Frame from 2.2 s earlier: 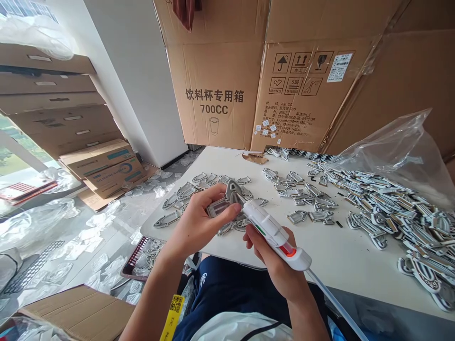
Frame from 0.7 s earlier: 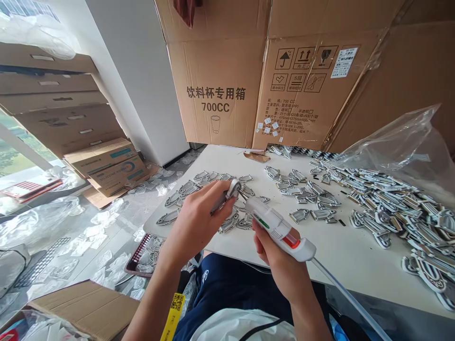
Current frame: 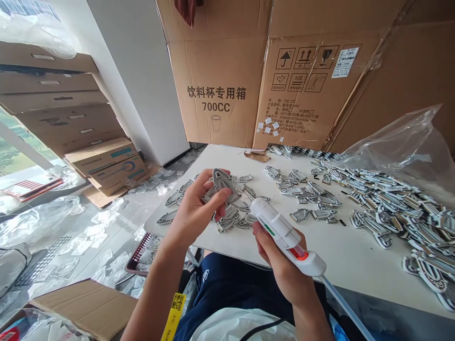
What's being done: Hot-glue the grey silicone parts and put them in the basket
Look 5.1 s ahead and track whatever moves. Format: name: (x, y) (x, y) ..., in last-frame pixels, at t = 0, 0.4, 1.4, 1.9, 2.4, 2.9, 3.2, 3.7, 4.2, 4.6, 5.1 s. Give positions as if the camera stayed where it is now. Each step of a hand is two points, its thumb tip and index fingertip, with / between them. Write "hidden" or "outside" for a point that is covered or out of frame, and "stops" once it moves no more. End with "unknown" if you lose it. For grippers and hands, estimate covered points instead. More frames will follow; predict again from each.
white hot glue gun: (283, 235) (277, 235) (267, 234) (263, 239) (264, 240) (269, 236) (272, 234) (295, 221) (298, 219) (303, 218) (289, 220)
grey silicone part: (223, 185) (219, 186) (221, 188) (220, 188) (221, 189) (223, 187) (225, 185) (217, 183) (246, 202) (254, 204) (245, 209)
grey silicone part: (210, 194) (207, 195) (209, 200) (209, 201) (209, 201) (211, 199) (212, 195) (221, 200) (230, 206) (229, 201) (215, 196)
left hand: (232, 188)/(230, 181) (230, 185)/(216, 179) (231, 189)/(220, 185) (230, 188)/(218, 186) (230, 190)/(219, 185) (231, 190)/(222, 185) (232, 189)/(221, 181) (227, 184)/(218, 177) (258, 203)/(246, 193) (254, 198)/(241, 190) (239, 189)/(234, 196)
right hand: (252, 223)/(262, 245) (249, 223)/(260, 247) (252, 226)/(258, 243) (256, 231)/(268, 251) (254, 231)/(265, 250) (251, 228)/(258, 244) (248, 223)/(261, 245) (266, 211)/(263, 221) (266, 211)/(262, 216) (269, 210)/(266, 220) (257, 213)/(255, 218)

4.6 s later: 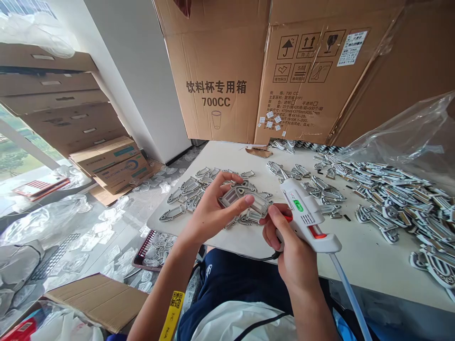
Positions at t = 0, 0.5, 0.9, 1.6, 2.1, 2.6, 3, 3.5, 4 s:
white hot glue gun: (306, 213) (291, 215) (274, 220) (299, 213) (305, 216) (293, 218) (295, 219) (296, 220) (290, 221)
grey silicone part: (255, 200) (246, 205) (236, 208) (254, 199) (261, 194) (250, 195) stops
grey silicone part: (229, 197) (215, 191) (206, 186) (192, 177) (210, 188) (231, 200) (231, 201) (231, 201) hidden
left hand: (255, 194)/(242, 186) (239, 185)/(234, 191) (251, 206)/(252, 212) (214, 179)/(211, 187) (257, 196)/(254, 206) (261, 194)/(243, 213) (259, 196)/(252, 208) (257, 197)/(250, 209) (254, 195)/(241, 211)
right hand: (270, 205)/(267, 216) (258, 208)/(256, 214) (246, 212)/(244, 225) (268, 202)/(265, 211) (272, 202)/(268, 212) (260, 206)/(258, 213) (261, 207)/(260, 213) (261, 207)/(261, 212) (256, 208)/(257, 214)

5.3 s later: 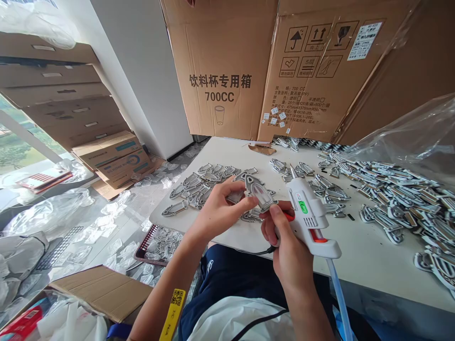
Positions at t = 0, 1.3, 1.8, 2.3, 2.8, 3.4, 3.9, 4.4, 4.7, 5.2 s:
white hot glue gun: (309, 214) (324, 216) (321, 217) (323, 219) (306, 219) (333, 215) (331, 215) (299, 210) (279, 215) (282, 217)
grey silicone part: (259, 192) (274, 189) (270, 189) (271, 188) (265, 186) (260, 203) (258, 208) hidden hidden hidden
grey silicone part: (236, 195) (232, 179) (240, 185) (229, 180) (241, 185) hidden hidden (243, 175) (246, 174) (248, 177)
left hand: (258, 197)/(249, 207) (250, 178)/(242, 195) (266, 191)/(259, 192) (250, 176)/(233, 202) (262, 190)/(256, 201) (253, 206)/(252, 212) (249, 200)/(253, 204) (252, 181)/(244, 171) (251, 183)/(250, 183) (254, 187)/(253, 188)
right hand: (272, 202)/(270, 211) (285, 200)/(282, 214) (282, 200)/(280, 216) (284, 200)/(282, 213) (271, 201)/(268, 208) (296, 197)/(291, 209) (295, 198)/(289, 213) (272, 202)/(263, 213) (255, 206)/(250, 222) (258, 205)/(261, 232)

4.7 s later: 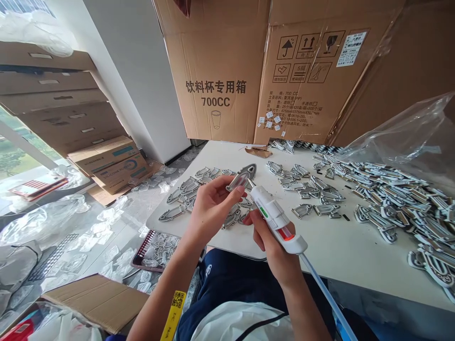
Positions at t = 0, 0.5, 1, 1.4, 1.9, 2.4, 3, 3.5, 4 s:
grey silicone part: (242, 178) (244, 181) (241, 180) (242, 178) (224, 172) (220, 181) (232, 182) (235, 185) (236, 186)
left hand: (247, 186)/(246, 186) (249, 191)/(249, 191) (239, 187)/(243, 184) (239, 184)/(243, 180) (237, 178)/(234, 176) (235, 180)/(231, 175) (234, 179)/(228, 183) (237, 183)/(231, 187) (236, 184)/(231, 188)
right hand: (251, 210)/(247, 225) (255, 208)/(258, 235) (254, 205)/(250, 223) (256, 205)/(254, 216) (253, 211)/(250, 221) (250, 212)/(249, 228) (247, 209)/(250, 230) (249, 209)/(250, 228) (249, 210)/(252, 233)

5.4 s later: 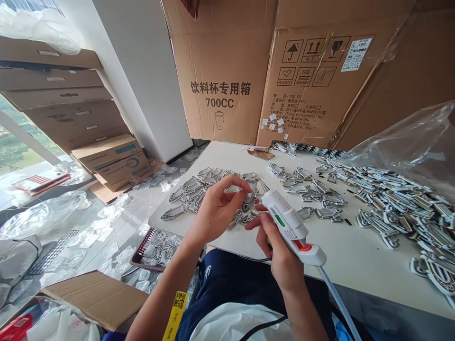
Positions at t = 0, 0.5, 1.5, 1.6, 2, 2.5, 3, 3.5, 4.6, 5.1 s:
white hot glue gun: (289, 225) (296, 219) (303, 220) (303, 220) (303, 220) (304, 221) (305, 221) (305, 219) (251, 228) (284, 221)
grey silicone part: (248, 196) (258, 200) (259, 204) (261, 203) (260, 204) (260, 205) (260, 206) (264, 203) (286, 206) (286, 206)
left hand: (250, 190)/(251, 195) (258, 194)/(237, 196) (202, 165)/(198, 195) (214, 170)/(212, 195) (246, 192)/(238, 206) (254, 196)/(252, 199) (254, 196)/(250, 204) (263, 213)/(258, 189) (276, 211)/(280, 204) (303, 215)/(303, 210)
right hand: (263, 211)/(255, 208) (261, 208)/(260, 208) (265, 208)/(266, 210) (265, 208)/(265, 210) (266, 207)/(267, 210) (266, 208)/(266, 211) (266, 208)/(267, 211) (268, 206)/(268, 210) (227, 222)/(249, 230) (259, 205)/(259, 221)

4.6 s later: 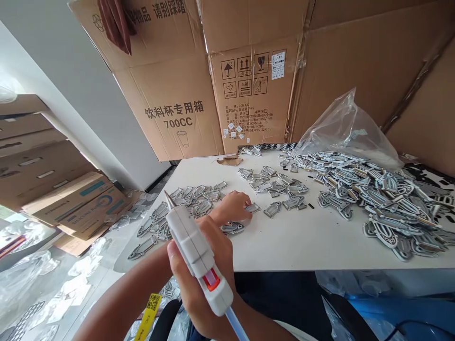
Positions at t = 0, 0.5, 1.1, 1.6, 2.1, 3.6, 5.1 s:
white hot glue gun: (196, 254) (229, 235) (255, 230) (225, 235) (233, 242) (239, 240) (227, 241)
grey silicone part: (273, 209) (273, 206) (213, 197) (193, 203) (186, 211) (167, 201) (181, 216)
left hand: (248, 217)/(250, 210) (274, 214)/(270, 210) (220, 198)/(218, 205) (198, 211)/(196, 209) (190, 219)/(190, 218) (175, 207)/(175, 204) (185, 213)/(183, 202)
right hand: (169, 256)/(189, 258) (199, 228)/(206, 242) (232, 220)/(227, 234) (202, 229)/(208, 250) (209, 232)/(224, 264) (209, 237)/(212, 236) (198, 239)/(213, 262)

